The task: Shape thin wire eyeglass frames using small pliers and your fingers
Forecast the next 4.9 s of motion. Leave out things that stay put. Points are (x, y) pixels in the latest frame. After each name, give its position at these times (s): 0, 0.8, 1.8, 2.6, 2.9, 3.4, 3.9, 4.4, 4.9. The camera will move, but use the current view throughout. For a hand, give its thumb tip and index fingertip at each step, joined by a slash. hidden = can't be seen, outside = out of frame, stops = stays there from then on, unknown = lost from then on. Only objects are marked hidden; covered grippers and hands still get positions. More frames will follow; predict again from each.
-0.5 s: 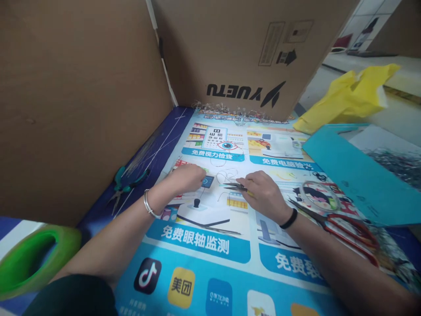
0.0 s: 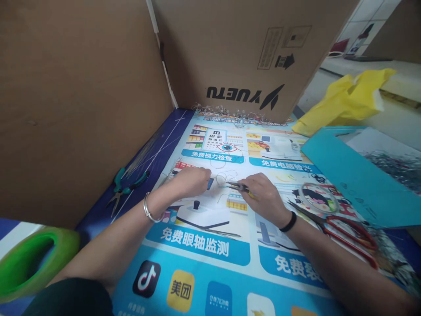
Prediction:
small yellow-handled pliers: (243, 188) (246, 186) (240, 187) (239, 189) (240, 189) (242, 191) (235, 189) (232, 192) (233, 193)
thin wire eyeglass frame: (220, 182) (233, 186) (225, 179) stops
left hand: (205, 181)/(206, 183) (234, 187)/(233, 194) (220, 172)/(216, 176) (222, 175)/(218, 178) (221, 172)/(219, 178) (225, 176)/(224, 182) (221, 174)/(220, 178) (225, 178)/(224, 182) (226, 178)/(223, 183)
right hand: (242, 190)/(238, 184) (237, 192)/(238, 195) (246, 186)/(240, 182) (246, 187)/(238, 184) (245, 188)/(241, 186) (241, 193)/(244, 194) (242, 189)/(236, 183) (240, 191)/(233, 185) (238, 192)/(234, 187)

